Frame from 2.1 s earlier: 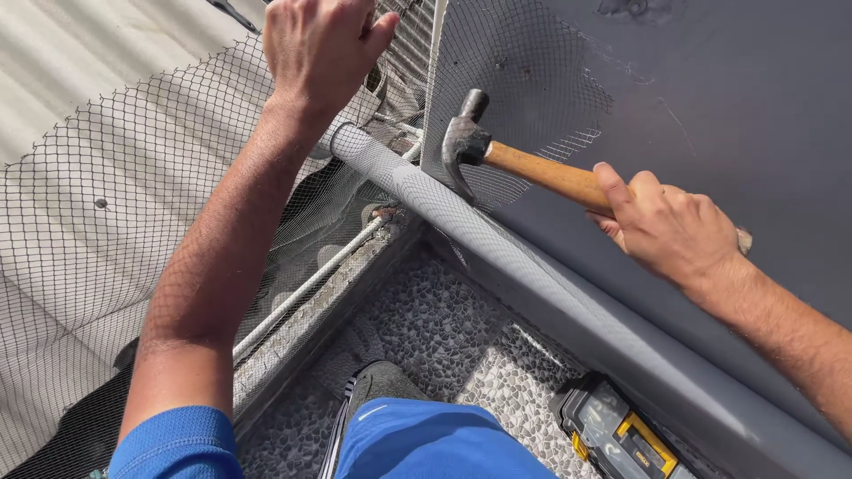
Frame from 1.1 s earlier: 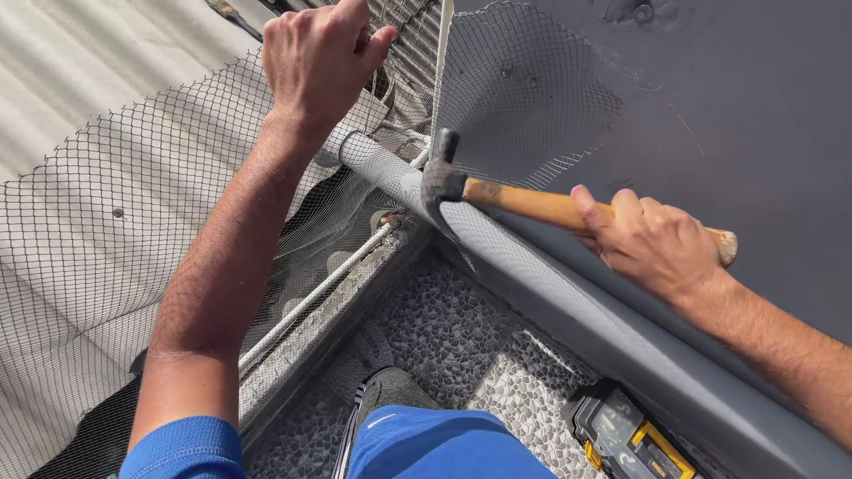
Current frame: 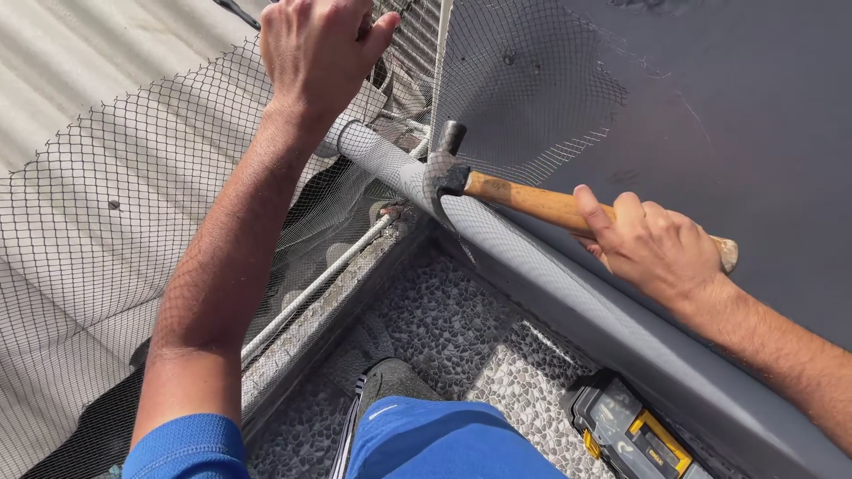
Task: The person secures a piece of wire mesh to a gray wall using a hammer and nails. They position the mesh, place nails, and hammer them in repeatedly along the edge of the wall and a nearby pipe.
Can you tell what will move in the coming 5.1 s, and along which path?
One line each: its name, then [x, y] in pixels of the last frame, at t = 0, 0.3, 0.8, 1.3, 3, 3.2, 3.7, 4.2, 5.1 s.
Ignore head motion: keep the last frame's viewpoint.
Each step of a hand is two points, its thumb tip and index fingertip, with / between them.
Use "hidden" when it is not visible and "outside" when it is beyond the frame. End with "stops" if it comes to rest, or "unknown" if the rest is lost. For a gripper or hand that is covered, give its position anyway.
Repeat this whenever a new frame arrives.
claw hammer with wooden handle: [546, 205] [567, 147] [526, 215] [538, 210] [569, 152] [535, 200] [564, 161] [566, 138] [538, 202]
right hand: [583, 239]/[587, 191] [598, 202]/[620, 144] [570, 235]/[568, 196] [581, 223]/[580, 194] [609, 210]/[621, 149] [574, 232]/[581, 186] [599, 218]/[613, 159] [592, 204]/[611, 145] [587, 230]/[580, 188]

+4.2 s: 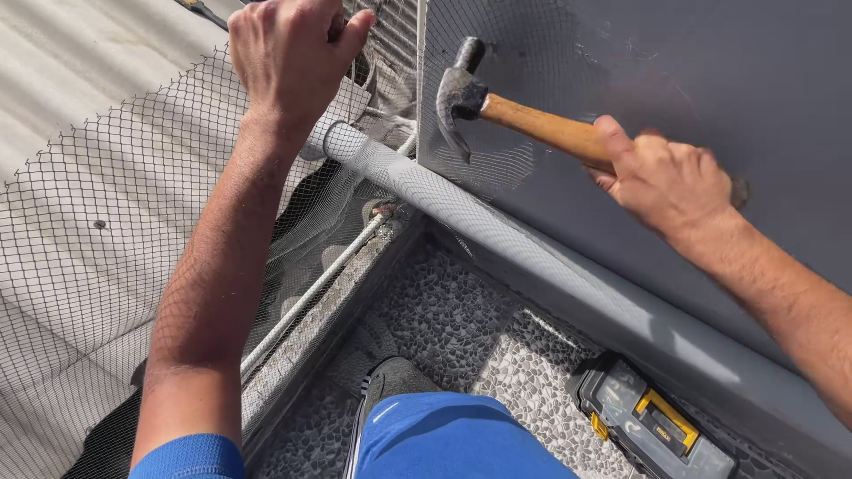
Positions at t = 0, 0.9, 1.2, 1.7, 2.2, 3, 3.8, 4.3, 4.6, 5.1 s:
claw hammer with wooden handle: [555, 132] [531, 198] [504, 229] [502, 217] [531, 195] [516, 215] [497, 239] [509, 220] [559, 139] [505, 234]
right hand: [586, 197]/[600, 137] [582, 223]/[572, 182] [571, 226]/[547, 200] [547, 234]/[541, 191] [565, 227]/[574, 180] [570, 229]/[561, 195] [556, 218]/[545, 200] [581, 221]/[552, 197] [584, 204]/[612, 150] [574, 215]/[557, 204]

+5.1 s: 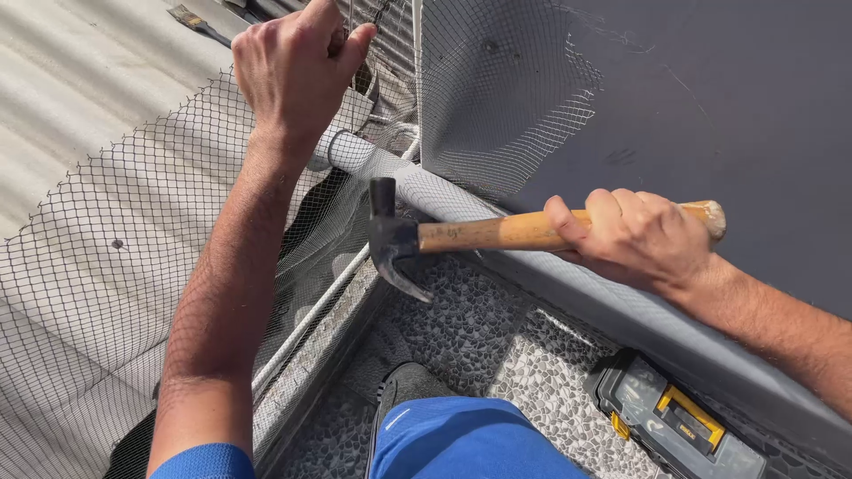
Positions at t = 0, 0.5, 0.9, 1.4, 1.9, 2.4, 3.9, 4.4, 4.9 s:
claw hammer with wooden handle: [513, 232] [540, 179] [557, 129] [512, 219] [522, 210] [542, 171] [535, 210] [560, 156] [585, 121]
right hand: [582, 209]/[564, 198] [575, 221]/[600, 168] [574, 189]/[613, 150] [572, 203]/[579, 184] [568, 225]/[581, 189] [575, 211]/[610, 166] [581, 227]/[600, 194] [585, 192]/[644, 160] [593, 172]/[654, 142]

